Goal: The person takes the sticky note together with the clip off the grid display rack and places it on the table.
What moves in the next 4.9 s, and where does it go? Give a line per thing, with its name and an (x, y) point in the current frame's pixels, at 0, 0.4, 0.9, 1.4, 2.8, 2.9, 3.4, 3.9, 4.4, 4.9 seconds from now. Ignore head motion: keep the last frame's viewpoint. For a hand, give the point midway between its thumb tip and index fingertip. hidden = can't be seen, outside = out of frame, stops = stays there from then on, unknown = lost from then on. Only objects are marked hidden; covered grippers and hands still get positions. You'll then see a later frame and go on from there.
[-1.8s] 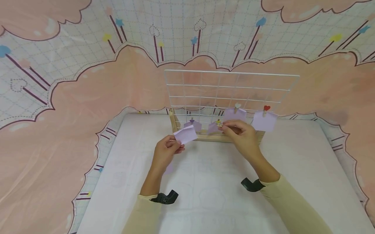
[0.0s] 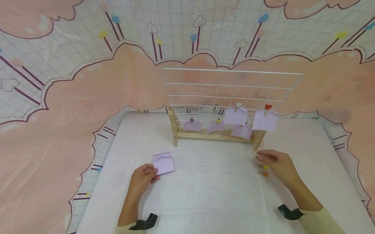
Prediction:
wooden clip with green decoration: (257, 153) (259, 163) (260, 170) (261, 176) (261, 171) (261, 171) (260, 171) (261, 171) stops
left hand: (153, 169) (153, 172) (153, 172) (153, 172) (153, 172) (152, 172) (152, 172) (147, 173) (155, 165) (184, 146)
right hand: (253, 155) (258, 162) (259, 170) (260, 176) (259, 172) (259, 172) (260, 172) (261, 170) (255, 158) (245, 139)

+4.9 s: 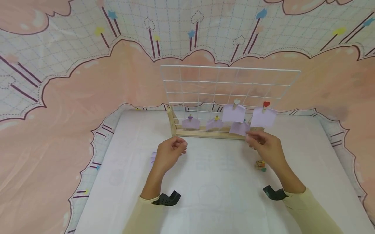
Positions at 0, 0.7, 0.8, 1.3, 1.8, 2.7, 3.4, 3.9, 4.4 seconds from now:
purple sticky note: (234, 113) (234, 113) (234, 113) (234, 113) (231, 113) (231, 112) (228, 118) (217, 126) (198, 136)
wooden clip with white heart: (236, 103) (236, 103) (236, 103) (235, 103) (235, 102) (235, 102) (239, 107) (249, 115) (255, 134)
left hand: (182, 143) (207, 122) (210, 120) (220, 117) (222, 116) (222, 114) (215, 120) (204, 128) (185, 137)
right hand: (243, 136) (235, 110) (234, 107) (230, 100) (228, 100) (230, 101) (235, 107) (245, 117) (255, 135)

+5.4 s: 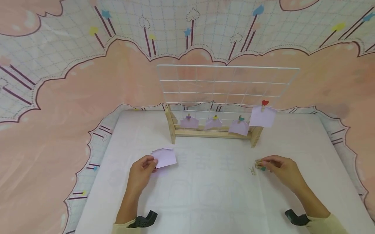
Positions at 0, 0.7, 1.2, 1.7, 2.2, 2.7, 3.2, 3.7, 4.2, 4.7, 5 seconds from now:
purple sticky note: (165, 157) (159, 169) (157, 170) (159, 171) stops
left hand: (154, 160) (146, 171) (146, 173) (147, 174) (147, 175) (147, 174) (147, 174) (147, 174) (162, 156) (207, 137) (226, 131)
right hand: (258, 162) (248, 167) (246, 168) (248, 169) (254, 172) (259, 175) (260, 174) (262, 172) (263, 152) (266, 121) (266, 105)

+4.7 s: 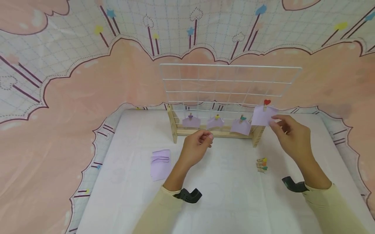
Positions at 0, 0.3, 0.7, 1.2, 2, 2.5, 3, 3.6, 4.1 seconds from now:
purple sticky note: (264, 116) (264, 116) (264, 116) (264, 115) (263, 116) (260, 119) (253, 121) (229, 129) (205, 140)
wooden clip with red heart: (267, 104) (267, 104) (266, 103) (265, 103) (267, 104) (270, 104) (269, 112) (268, 125) (266, 134)
left hand: (209, 136) (228, 130) (242, 122) (254, 120) (250, 120) (247, 121) (239, 124) (217, 133) (195, 144)
right hand: (267, 120) (268, 104) (261, 101) (262, 102) (264, 101) (269, 100) (269, 110) (269, 125) (266, 134)

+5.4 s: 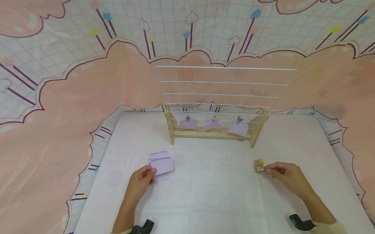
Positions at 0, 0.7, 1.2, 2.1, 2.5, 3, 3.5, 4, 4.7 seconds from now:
purple sticky note: (162, 166) (159, 178) (157, 175) (158, 174) (158, 174) (155, 174) stops
wooden clip with red heart: (261, 170) (261, 177) stops
left hand: (152, 170) (148, 182) (146, 179) (147, 179) (144, 174) (159, 152) (176, 128) (180, 125) (180, 125)
right hand: (261, 170) (262, 177) (261, 178) (260, 177) (262, 172) (242, 154) (207, 132) (186, 119) (183, 117)

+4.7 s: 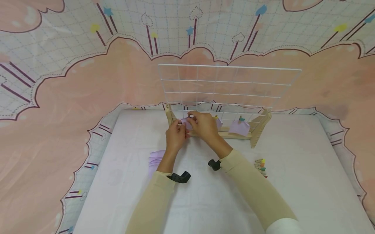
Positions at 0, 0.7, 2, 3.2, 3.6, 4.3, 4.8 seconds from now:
purple sticky note: (186, 124) (186, 124) (186, 128) (172, 145) (163, 155) (160, 176) (158, 178)
wooden clip with purple decoration: (189, 117) (189, 116) (191, 119) (211, 133) (220, 138) (246, 156) (258, 167)
left hand: (181, 124) (179, 124) (178, 126) (160, 144) (151, 155) (148, 173) (147, 175)
right hand: (184, 116) (185, 116) (189, 117) (211, 134) (221, 138) (245, 154) (256, 167)

